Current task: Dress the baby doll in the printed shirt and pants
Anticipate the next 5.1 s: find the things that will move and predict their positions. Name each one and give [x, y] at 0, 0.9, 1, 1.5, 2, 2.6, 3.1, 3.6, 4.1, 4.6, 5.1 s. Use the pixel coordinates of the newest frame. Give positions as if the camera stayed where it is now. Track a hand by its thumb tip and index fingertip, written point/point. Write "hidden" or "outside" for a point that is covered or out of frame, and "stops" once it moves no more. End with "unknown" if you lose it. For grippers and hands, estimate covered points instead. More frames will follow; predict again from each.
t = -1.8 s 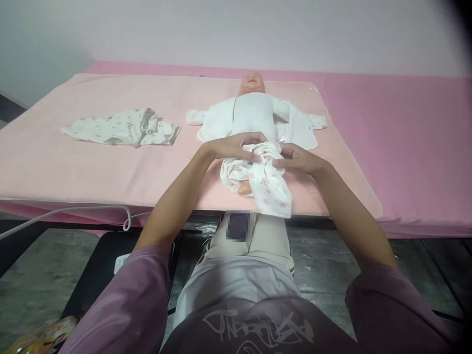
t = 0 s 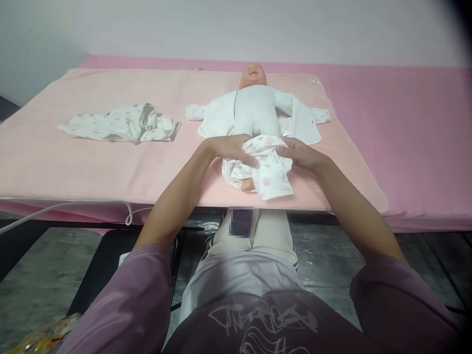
white printed baby pants: [260, 164] [258, 162] [258, 162] [266, 175] [271, 185] [264, 178] [264, 177] [266, 173] [264, 173] [262, 168] [258, 171]
left hand: [258, 170]/[260, 160] [260, 165]/[263, 160] [263, 161]/[266, 158] [268, 167]/[270, 165] [276, 179]/[283, 175] [263, 170]/[280, 160] [260, 174]/[277, 151] [265, 174]/[275, 154] [270, 153]/[265, 160] [274, 155]/[268, 143] [254, 149]/[245, 154]
right hand: [276, 153]/[264, 155] [280, 173]/[260, 156] [277, 174]/[259, 151] [269, 183]/[279, 176] [285, 193]/[290, 181] [277, 174]/[277, 167] [274, 181]/[275, 165] [278, 179]/[283, 167] [278, 156]/[292, 164] [260, 130]/[268, 141] [272, 144]/[282, 147]

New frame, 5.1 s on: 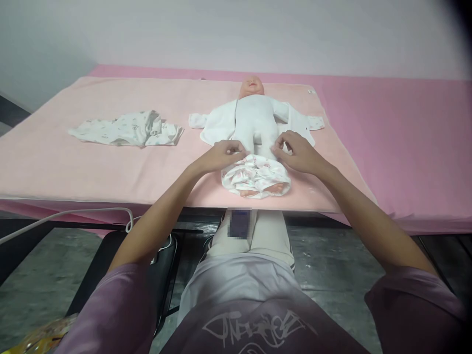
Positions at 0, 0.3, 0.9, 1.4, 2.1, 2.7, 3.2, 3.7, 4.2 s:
white printed baby pants: [255, 174] [258, 169] [262, 168] [255, 154] [252, 157] [250, 151] [253, 149] stops
left hand: [251, 153]/[243, 158] [258, 143]/[243, 152] [259, 148]/[249, 150] [233, 114]/[229, 136] [254, 125]/[241, 126] [242, 104]/[234, 116] [242, 105]/[236, 122] [242, 100]/[236, 111] [240, 99]/[234, 114]
right hand: [268, 149]/[277, 152] [267, 145]/[279, 154] [267, 136]/[280, 147] [274, 124]/[276, 136] [253, 119]/[271, 126] [260, 112]/[269, 121] [266, 103]/[270, 120] [266, 100]/[272, 114] [264, 98]/[271, 116]

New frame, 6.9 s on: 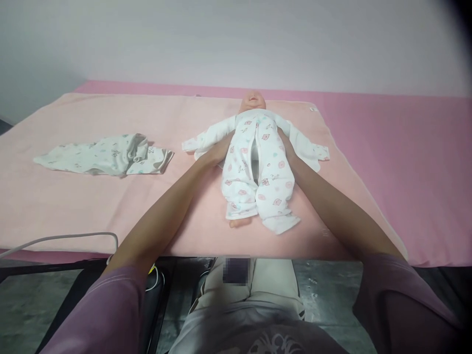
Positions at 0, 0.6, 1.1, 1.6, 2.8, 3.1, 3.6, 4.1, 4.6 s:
white printed baby pants: [257, 167] [255, 171] [253, 168] [256, 184] [255, 181] [255, 184] [254, 181] [257, 188] [251, 183]
baby doll: [256, 141] [253, 141] [255, 152] stops
right hand: [274, 119]/[265, 132] [269, 119]/[274, 130] [250, 220]/[242, 210] [252, 241]/[242, 232] [270, 287]/[265, 282] [245, 253]/[244, 242] [294, 230]/[295, 218] [298, 252]/[299, 240] [261, 123]/[264, 120]

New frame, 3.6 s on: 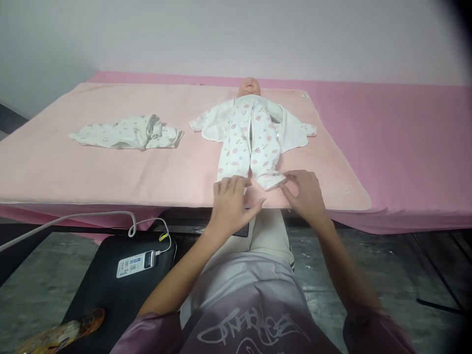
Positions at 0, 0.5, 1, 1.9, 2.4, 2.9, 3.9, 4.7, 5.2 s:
white printed baby pants: [250, 143] [253, 145] [248, 146] [247, 140] [247, 131] [247, 143] stops
left hand: [259, 199]/[249, 188] [250, 194]/[250, 184] [243, 106]/[237, 105] unknown
right hand: [282, 186]/[283, 178] [283, 194]/[284, 186] [256, 105]/[259, 103] [261, 111]/[268, 122] [276, 99]/[268, 110] [269, 121]/[271, 118] [297, 144]/[306, 147] [269, 130]/[268, 132] [269, 147]/[276, 142]

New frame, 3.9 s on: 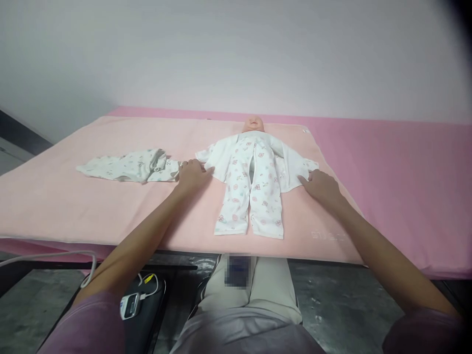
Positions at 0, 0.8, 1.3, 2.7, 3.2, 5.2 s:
left hand: [211, 170]/[202, 173] [225, 174]/[225, 170] [229, 180]/[225, 172] [253, 151]/[251, 153] unknown
right hand: [301, 179]/[311, 183] [271, 170]/[271, 171] [272, 184]/[280, 179] [257, 149]/[258, 150] [255, 149]/[257, 148] [254, 138]/[260, 139]

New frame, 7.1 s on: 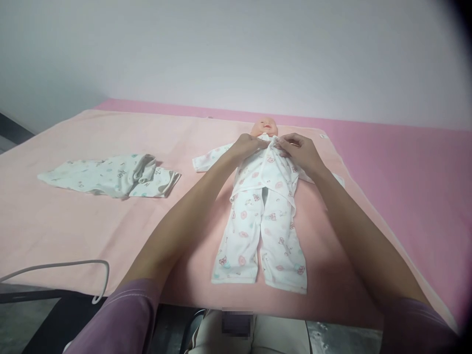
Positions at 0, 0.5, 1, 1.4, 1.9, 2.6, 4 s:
right hand: [273, 142]/[278, 143] [271, 147]/[275, 145] [268, 148]/[275, 145] [270, 146]/[277, 146] [265, 149]/[275, 146] [270, 135]/[275, 135] [268, 133]/[274, 134]

